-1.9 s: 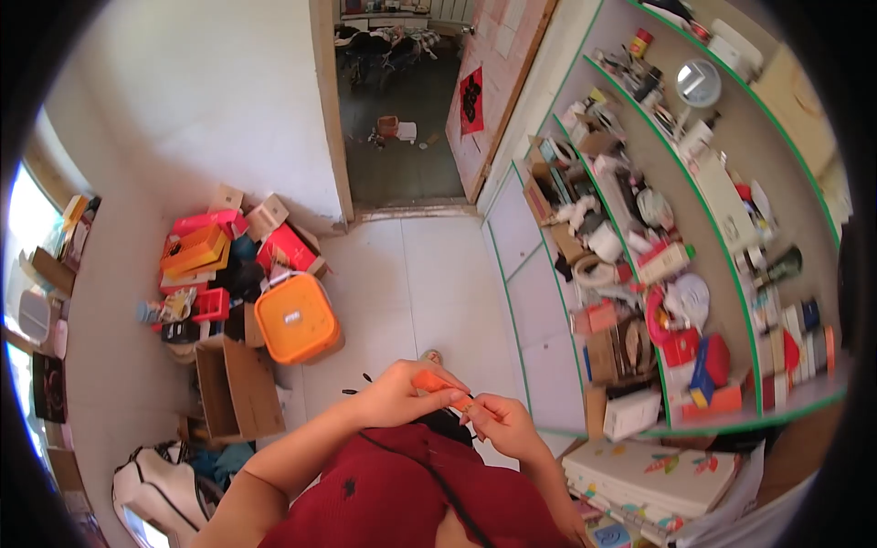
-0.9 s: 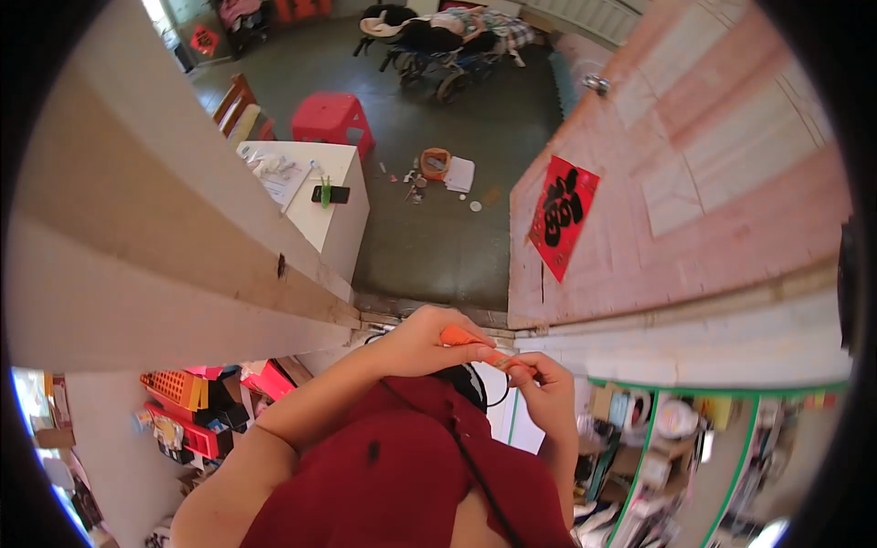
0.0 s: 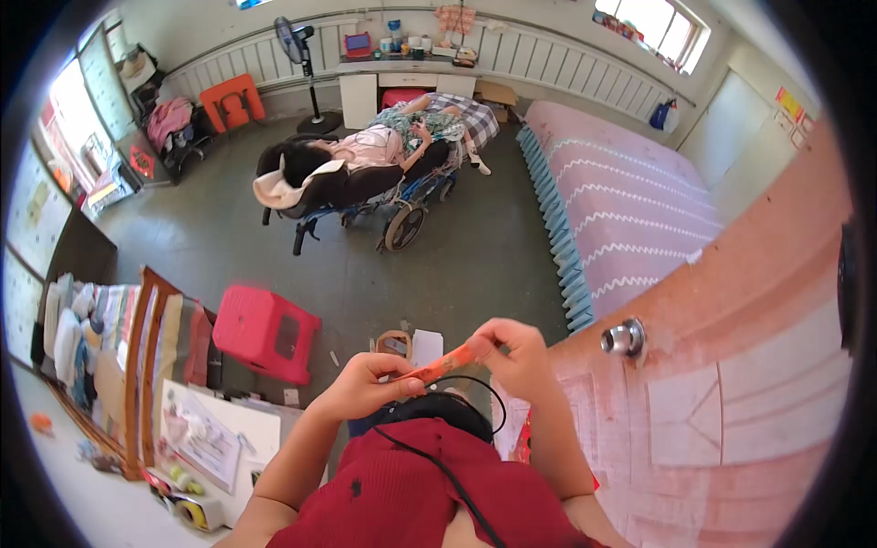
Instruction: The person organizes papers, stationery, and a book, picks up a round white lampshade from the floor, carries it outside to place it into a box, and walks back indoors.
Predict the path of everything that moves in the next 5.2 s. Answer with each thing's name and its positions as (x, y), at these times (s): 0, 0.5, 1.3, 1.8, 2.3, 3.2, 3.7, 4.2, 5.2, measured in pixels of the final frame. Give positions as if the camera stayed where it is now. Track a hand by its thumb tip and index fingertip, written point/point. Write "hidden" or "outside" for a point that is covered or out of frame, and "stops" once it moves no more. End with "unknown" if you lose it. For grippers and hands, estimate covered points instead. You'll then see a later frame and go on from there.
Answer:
orange utility knife: (441, 366) (496, 127) (563, 70) (552, 50) (516, 33) (435, 23) hidden hidden hidden
left hand: (415, 383)/(418, 380) (487, 134)/(484, 138) (555, 69)/(555, 73) (549, 50)/(548, 52) (516, 33)/(515, 35) (460, 29)/(461, 31) (446, 31)/(447, 33) (471, 29)/(470, 31) (551, 62)/(550, 65)
right hand: (470, 340)/(474, 342) (500, 114)/(500, 118) (567, 69)/(567, 70) (554, 49)/(552, 49) (518, 30)/(516, 32) (436, 20)/(436, 22) (426, 34)/(424, 33) (468, 40)/(465, 42) (549, 66)/(551, 68)

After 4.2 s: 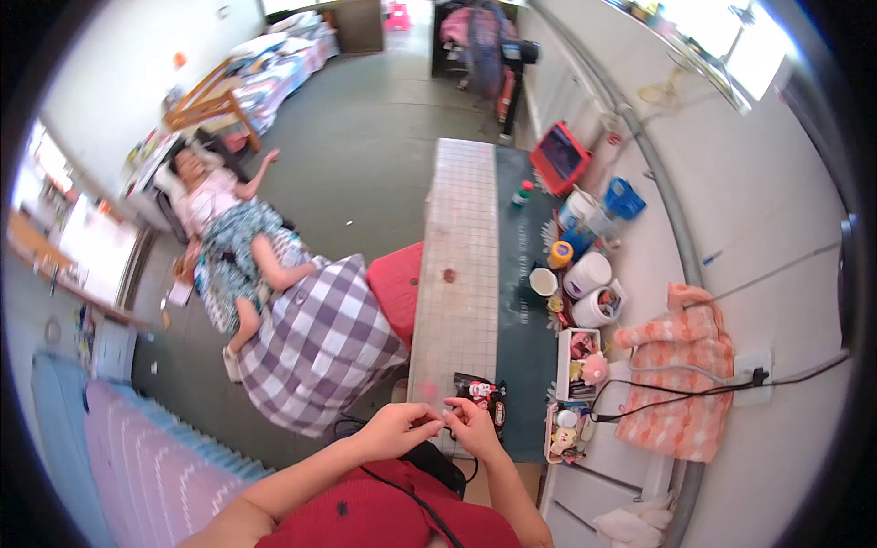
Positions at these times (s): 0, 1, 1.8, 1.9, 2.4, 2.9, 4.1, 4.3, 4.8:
left hand: (438, 422)/(438, 419) (115, 454)/(119, 453) (74, 303)/(77, 304) (70, 284)/(73, 284) (95, 207)/(96, 203) (117, 160)/(119, 156) (130, 140)/(131, 141) (124, 155)/(124, 156) (127, 178)/(123, 188)
right hand: (445, 411)/(446, 400) (119, 449)/(118, 446) (76, 289)/(76, 288) (76, 276)/(77, 274) (103, 196)/(103, 192) (128, 146)/(130, 143) (145, 123)/(146, 123) (138, 127)/(138, 127) (128, 146)/(129, 146)

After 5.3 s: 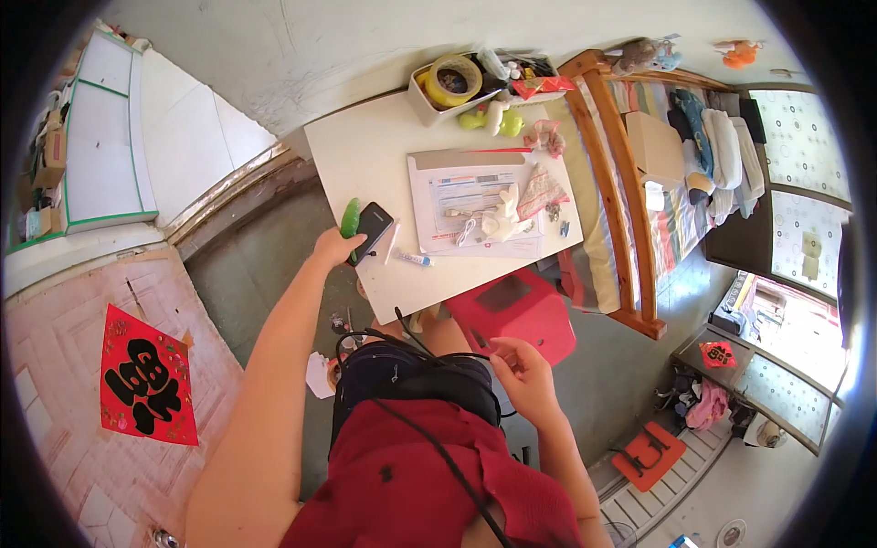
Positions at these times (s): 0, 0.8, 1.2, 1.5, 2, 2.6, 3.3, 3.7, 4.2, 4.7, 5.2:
green pea-pod shaped pen: (351, 219) (475, 232) (474, 271) (473, 264) (452, 284) (377, 263) (392, 236) (406, 235) (407, 242) (397, 238) (397, 238)
black phone with red case: (369, 230) (535, 144) (530, 71) (514, 67) (468, 61) (494, 68) stops
white and blue glue stick: (412, 258) (412, 258) (412, 258) (412, 258) (412, 258) (413, 258) (426, 267) (433, 272) stops
coiled white cable: (467, 230) (467, 230) (467, 230) (467, 230) (467, 230) (467, 230) (467, 230) (471, 226) (481, 218) (492, 208) (492, 208)
left hand: (363, 234)/(350, 237) (501, 230)/(496, 232) (494, 266)/(492, 270) (493, 258)/(490, 264) (467, 280)/(469, 289) (385, 265)/(386, 271) (400, 251)/(390, 247) (417, 242)/(411, 245) (406, 252)/(393, 236) (445, 204)/(413, 191) (435, 221)/(413, 212)
right hand: (497, 356)/(498, 338) (547, 134)/(537, 134) (534, 61)/(530, 65) (525, 60)/(526, 55) (480, 67)/(467, 50) (429, 252)/(426, 244) (429, 269)/(431, 257) (472, 227)/(468, 232) (470, 218)/(464, 209) (551, 180)/(563, 166) (565, 149)/(567, 145)

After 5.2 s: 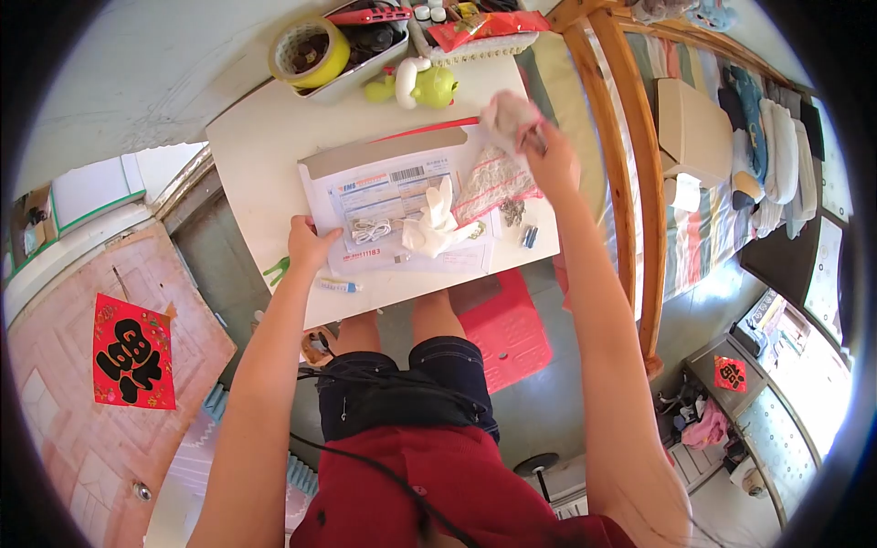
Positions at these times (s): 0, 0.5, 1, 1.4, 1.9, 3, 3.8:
thin white pen: hidden hidden hidden hidden (386, 210) hidden (365, 184)
EMS envelope with papers: (393, 192) (391, 202) (364, 219) (318, 245) (271, 264) (208, 112) (226, 81)
coiled white cable: (370, 230) (370, 230) (370, 230) (406, 234) hidden (439, 206) (439, 206)
pink patterned plastic bag: (503, 153) (491, 155) (495, 134) stops
crumpled white tissue: (432, 223) (432, 223) (416, 236) (455, 217) (479, 189) stops
left hand: (337, 228)/(312, 218) (325, 218)/(321, 217) (300, 238)/(308, 235) (274, 286)/(284, 269) (209, 341)/(208, 319) (141, 171)/(138, 158) (183, 130)/(164, 154)
right hand: (526, 125)/(534, 116) (504, 151)/(525, 128) (411, 202)/(422, 151) (446, 224)/(445, 204) (361, 231)/(378, 180) (207, 78)/(230, 48) (358, 179)/(362, 174)

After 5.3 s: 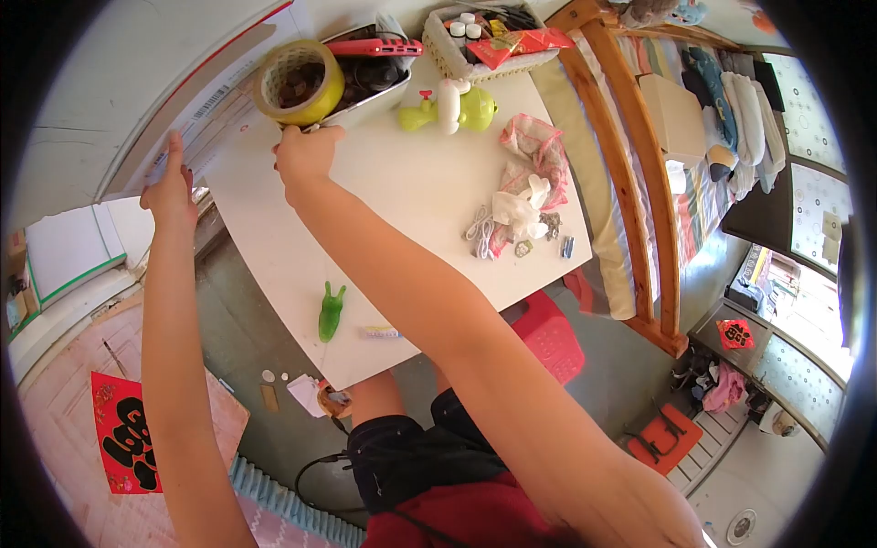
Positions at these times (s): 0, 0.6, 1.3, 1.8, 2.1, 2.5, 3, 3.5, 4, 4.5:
thin white pen: hidden hidden (471, 175) (419, 207) (398, 226) (398, 226) hidden hidden hidden hidden
EMS envelope with papers: (199, 116) (189, 144) (189, 144) (189, 144) (189, 144) (189, 144) (189, 144) (189, 144) (189, 144) hidden
green and white toy rattle: (449, 107) (449, 103) (419, 207) (306, 330) (296, 396) (306, 478) outside outside outside outside
left hand: (178, 132)/(159, 169) (349, 206)/(332, 193) (393, 223)/(381, 208) (295, 330)/(314, 331) (284, 388)/(314, 393) (293, 450)/(323, 449) outside/(346, 547) outside outside outside
right hand: (293, 127)/(315, 127) (464, 128)/(481, 77) (453, 211)/(439, 160) (426, 220)/(435, 181) (428, 335)/(435, 303) (472, 427)/(480, 407) (515, 459)/(518, 440) (486, 414)/(489, 402) (305, 543)/(298, 535) (275, 527)/(274, 521)

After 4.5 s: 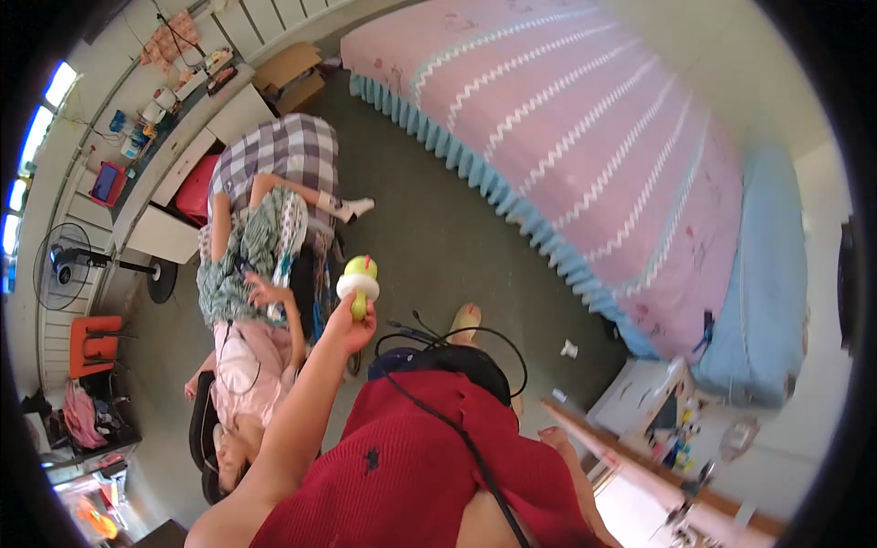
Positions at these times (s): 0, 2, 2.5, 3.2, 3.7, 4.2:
green and white toy rattle: (359, 285) (262, 97) (251, 88) stops
left hand: (352, 285)/(367, 292) (257, 68)/(257, 73) (271, 52)/(269, 57) (321, 28)/(318, 33) (351, 5)/(351, 9) (322, 30)/(321, 33)
right hand: (537, 428)/(535, 429) (334, 6)/(339, 7) (333, 2)/(338, 4) (406, 50)/(411, 54) (357, 60)/(356, 64) (384, 6)/(398, 0)

